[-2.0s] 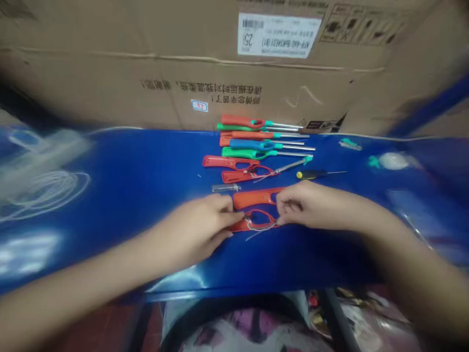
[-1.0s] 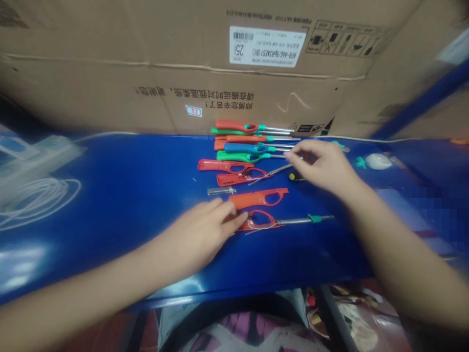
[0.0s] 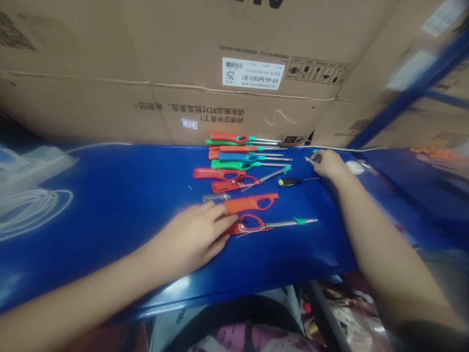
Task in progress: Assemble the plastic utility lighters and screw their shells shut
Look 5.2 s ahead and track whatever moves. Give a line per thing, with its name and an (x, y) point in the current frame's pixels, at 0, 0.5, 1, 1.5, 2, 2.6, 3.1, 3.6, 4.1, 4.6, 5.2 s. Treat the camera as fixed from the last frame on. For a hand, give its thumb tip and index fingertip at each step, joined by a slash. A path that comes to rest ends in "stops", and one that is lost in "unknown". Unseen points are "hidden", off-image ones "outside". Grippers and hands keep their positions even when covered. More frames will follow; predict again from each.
open red lighter body with metal nozzle: (254, 225) (254, 226) (254, 225) (255, 225) (254, 224) (252, 220) (250, 221) (247, 221) (245, 221) stops
green plastic trigger: (317, 157) (316, 162) (315, 166) (309, 159) (262, 204) stops
clear lighter gas tank: (311, 160) (308, 161) (314, 173) stops
left hand: (226, 234)/(236, 222) (227, 234)/(237, 222) (231, 237)/(241, 224) (234, 238)/(239, 234) (237, 234)/(239, 231) (233, 230)/(236, 228) (231, 230)/(235, 230) (227, 228)/(232, 230) (223, 227)/(229, 228) (220, 223)/(225, 227) (222, 222)/(228, 227)
right hand: (313, 167)/(309, 162) (312, 158)/(311, 151) (316, 167)/(308, 164) (311, 162)/(312, 162) (270, 204)/(273, 206) (278, 216)/(280, 225) unknown

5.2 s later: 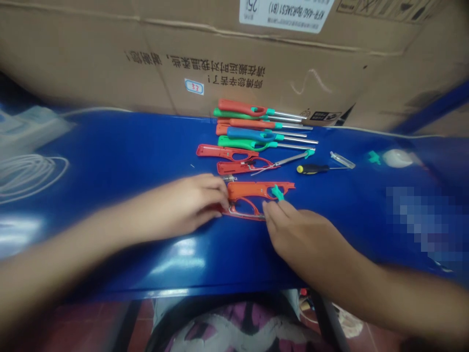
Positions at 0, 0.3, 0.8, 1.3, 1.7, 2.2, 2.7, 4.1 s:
left hand: (224, 210)/(231, 216) (224, 210)/(231, 215) (230, 214)/(235, 216) (234, 214)/(241, 216) (234, 219)/(248, 217) (231, 221)/(245, 218) (230, 222)/(246, 215) (231, 219)/(246, 214)
right hand: (286, 228)/(271, 226) (269, 213)/(268, 220) (276, 211)/(274, 216) (268, 217)/(255, 216) (262, 217)/(257, 219) (259, 214)/(260, 220) (256, 213)/(262, 216) (259, 210)/(262, 218)

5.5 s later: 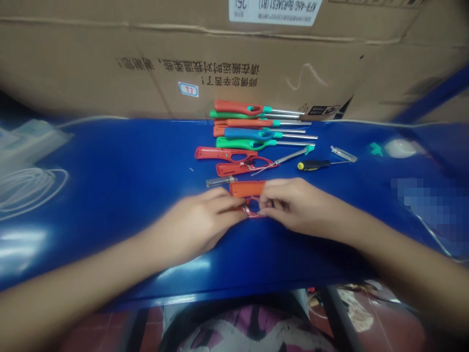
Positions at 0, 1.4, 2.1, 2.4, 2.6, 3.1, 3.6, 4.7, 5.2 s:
green plastic trigger: hidden hidden hidden (274, 190) (279, 190) (268, 184) (257, 203) (251, 204) (248, 204)
right hand: (265, 207)/(267, 214) (260, 210)/(270, 213) (261, 209)/(267, 213) (276, 185)/(274, 187) (282, 196)/(284, 189) (281, 187)/(280, 195) (267, 203)/(263, 209) (264, 206)/(265, 212) (262, 208)/(264, 215)

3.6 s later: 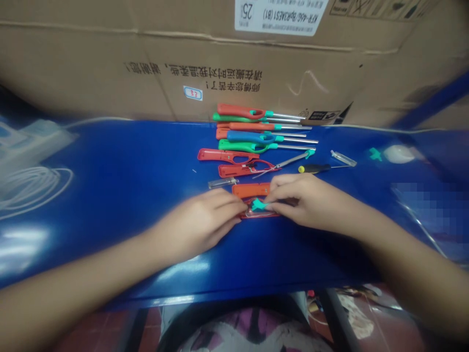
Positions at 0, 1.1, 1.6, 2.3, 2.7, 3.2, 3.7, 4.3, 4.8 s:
open red lighter body with metal nozzle: (262, 213) (256, 213) (255, 214) (251, 213) (252, 213) (254, 214) (251, 214) (254, 213) (256, 212)
green plastic trigger: (259, 205) (253, 205) (250, 206) (249, 207) (249, 210) (252, 209) stops
left hand: (240, 220)/(250, 210) (238, 217)/(245, 219) (238, 216)/(243, 220) (234, 216)/(239, 220) (237, 216)/(250, 210) (237, 220)/(251, 210) stops
right hand: (269, 205)/(265, 211) (266, 208)/(266, 214) (264, 210)/(266, 217) (264, 212)/(268, 219) (268, 216)/(264, 219) (265, 217)/(262, 216) (259, 213)/(261, 215) (263, 211)/(264, 212) (267, 210)/(267, 210)

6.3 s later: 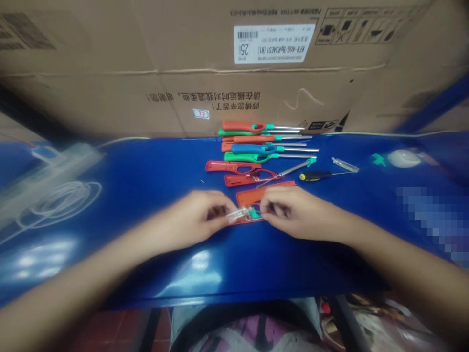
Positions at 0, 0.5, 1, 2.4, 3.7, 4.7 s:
right hand: (267, 216)/(269, 220) (253, 214)/(256, 219) (254, 215)/(258, 219) (253, 217)/(256, 224) (253, 219)/(256, 226) (253, 212)/(259, 218)

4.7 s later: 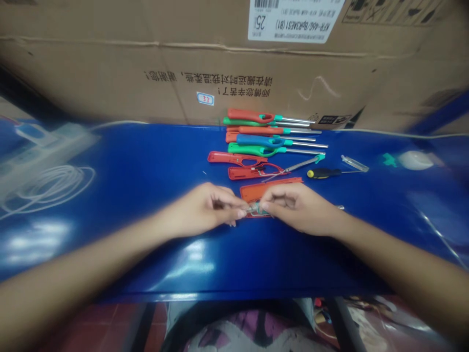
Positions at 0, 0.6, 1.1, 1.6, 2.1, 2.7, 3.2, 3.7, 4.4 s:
left hand: (247, 216)/(253, 214) (247, 210)/(251, 209) (248, 208)/(251, 207) (250, 211)/(253, 209) (251, 208)/(251, 206) (236, 216)/(240, 215) (235, 216)/(240, 216) (236, 215)/(243, 215) (234, 216)/(235, 218)
right hand: (259, 208)/(264, 214) (259, 198)/(266, 211) (259, 199)/(267, 206) (258, 203)/(263, 207) (259, 192)/(269, 206) (262, 200)/(257, 199) (267, 220)/(248, 211) (267, 228)/(246, 214) (268, 227)/(246, 210)

